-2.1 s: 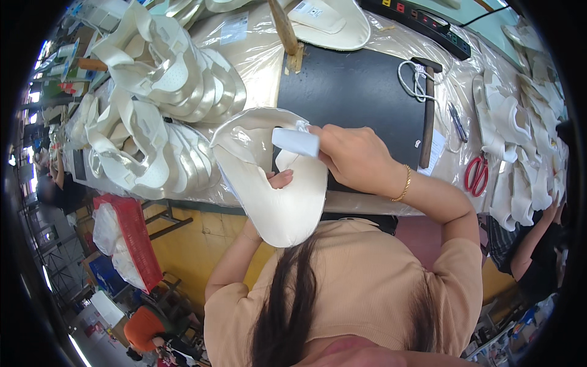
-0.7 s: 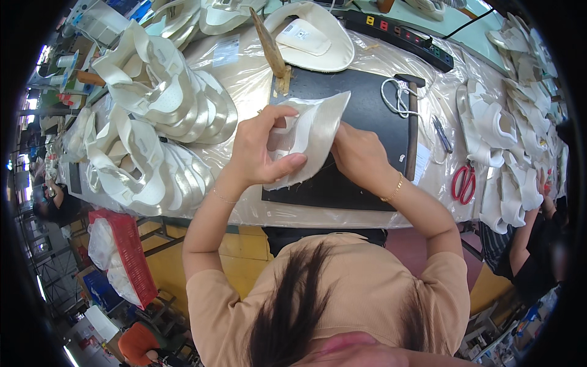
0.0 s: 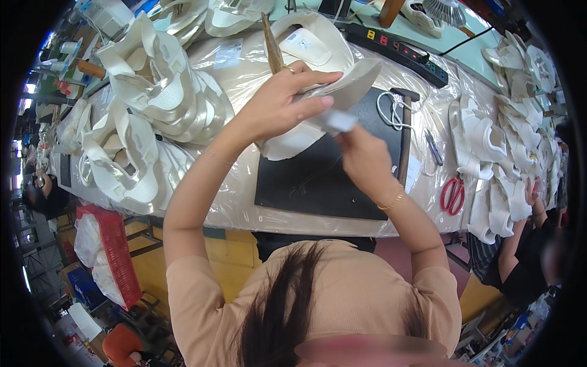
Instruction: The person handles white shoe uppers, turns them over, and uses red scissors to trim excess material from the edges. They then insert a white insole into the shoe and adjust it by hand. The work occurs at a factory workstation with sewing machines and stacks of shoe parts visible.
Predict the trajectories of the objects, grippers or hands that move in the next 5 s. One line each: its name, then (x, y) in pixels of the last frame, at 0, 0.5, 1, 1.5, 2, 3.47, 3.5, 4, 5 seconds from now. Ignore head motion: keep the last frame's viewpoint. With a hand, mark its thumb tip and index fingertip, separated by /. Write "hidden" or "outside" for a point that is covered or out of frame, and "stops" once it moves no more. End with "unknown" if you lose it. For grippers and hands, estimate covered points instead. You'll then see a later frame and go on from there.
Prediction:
white and gold shoe upper: (312, 115) (319, 95) (318, 115) (318, 115) (323, 96) (258, 168) (257, 168) (270, 139) (283, 147)
hammer with white-wrapped head: (339, 128) (324, 123) (350, 102) (325, 105) (374, 123) (288, 162) (290, 161) (365, 153) (366, 158)
red-handled scissors: (454, 188) (454, 188) (454, 188) (454, 188) (454, 188) (454, 188) (454, 188) (454, 188) (446, 207)
left hand: (324, 105)/(335, 78) (338, 53)/(335, 70) (342, 64)/(337, 78) (335, 68)/(332, 84) (316, 79)/(319, 59) (283, 216)/(278, 175) (282, 214)/(274, 173) (233, 166)/(250, 136) (265, 89)/(283, 111)
right hand: (334, 136)/(338, 129) (331, 130)/(334, 123) (341, 115)/(343, 105) (333, 116)/(339, 110) (350, 132)/(355, 122) (301, 177)/(302, 161) (301, 177)/(303, 162) (356, 160)/(364, 149) (442, 212)/(453, 196)

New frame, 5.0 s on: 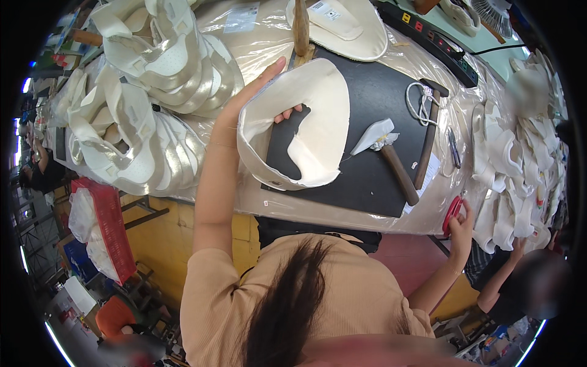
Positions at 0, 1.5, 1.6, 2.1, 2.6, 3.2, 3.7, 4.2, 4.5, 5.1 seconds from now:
white and gold shoe upper: (298, 127) (313, 144) (311, 144) (311, 140) (312, 142) (310, 141) (312, 140) (311, 138) (312, 142) (303, 160)
red-handled scissors: (455, 209) (351, 182) (348, 181) (339, 188) (340, 186) (331, 189) (340, 187) (438, 202) (448, 201) (453, 202)
left hand: (284, 59)/(302, 86) (331, 82)/(331, 101) (333, 83)/(330, 102) (330, 83)/(331, 98) (331, 81)/(327, 101) (330, 81)/(324, 101) (326, 79)/(328, 97) (322, 76)/(319, 99) (328, 82)/(321, 105) (358, 113)/(343, 118)
right hand: (451, 214)/(463, 199) (353, 203)/(359, 188) (358, 194)/(355, 189) (369, 185)/(341, 194) (333, 206)/(348, 189) (318, 220)/(347, 191) (333, 206)/(352, 184) (426, 201)/(442, 188) (445, 206)/(457, 194) (319, 149)/(313, 141)

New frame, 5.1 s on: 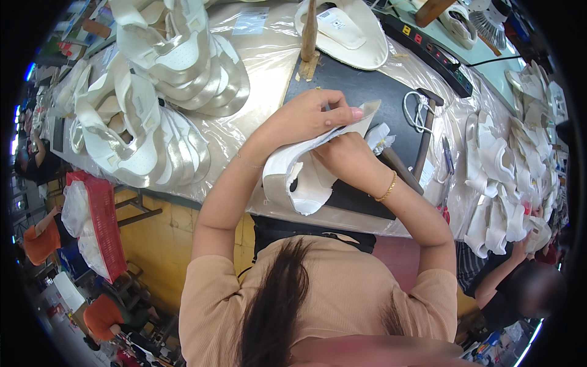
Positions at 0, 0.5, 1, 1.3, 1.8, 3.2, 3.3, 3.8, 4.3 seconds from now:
white and gold shoe upper: (305, 161) (310, 150) (313, 138) (314, 141) (313, 132) (347, 120) (349, 121) (352, 121) (353, 116)
hammer with white-wrapped head: (389, 155) (389, 155) (375, 145) (320, 140) (360, 134) (405, 144) stops
small purple thread snips: (448, 156) (448, 156) (448, 156) (448, 156) (448, 156) (448, 156) (448, 156) (448, 150) (447, 137)
left hand: (360, 116)/(344, 121) (347, 107)/(340, 109) (310, 76)/(314, 95) (308, 77)/(315, 91) (288, 72)/(309, 79) (331, 179)/(332, 158) (333, 175)/(334, 155) (343, 169)/(349, 153) (348, 171)/(354, 153)
right hand: (319, 151)/(314, 143) (331, 159)/(327, 146) (376, 160)/(379, 138) (333, 158)/(329, 133) (365, 152)/(370, 131) (404, 199)/(405, 192) (406, 197)/(406, 190) (445, 152)/(455, 146) (446, 143)/(459, 136)

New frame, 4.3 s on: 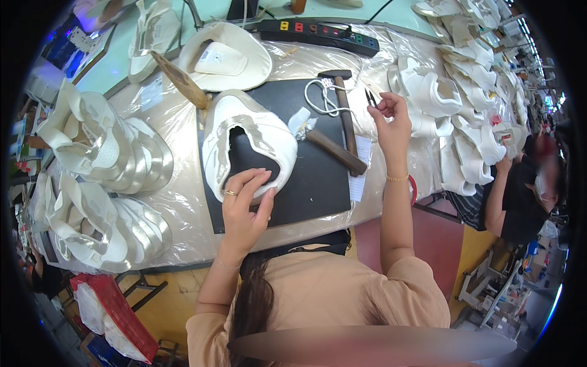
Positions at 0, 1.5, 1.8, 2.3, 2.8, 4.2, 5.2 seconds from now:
white and gold shoe upper: (254, 139) (234, 148) stops
small purple thread snips: (374, 103) (272, 227) (273, 229) (276, 231) (275, 235) (281, 235) (265, 233)
white cord: (326, 97) (299, 139) stops
left hand: (272, 191)/(268, 173) (272, 240)/(282, 196) (274, 244)/(286, 199) (275, 244)/(287, 201) (276, 250)/(292, 210) (281, 243)/(294, 218) (277, 239)/(286, 213)
right hand: (369, 110)/(379, 97) (326, 150)/(283, 220) (326, 150)/(284, 222) (326, 155)/(285, 222) (316, 209)/(285, 218) (322, 212)/(293, 224) (320, 213)/(293, 216)

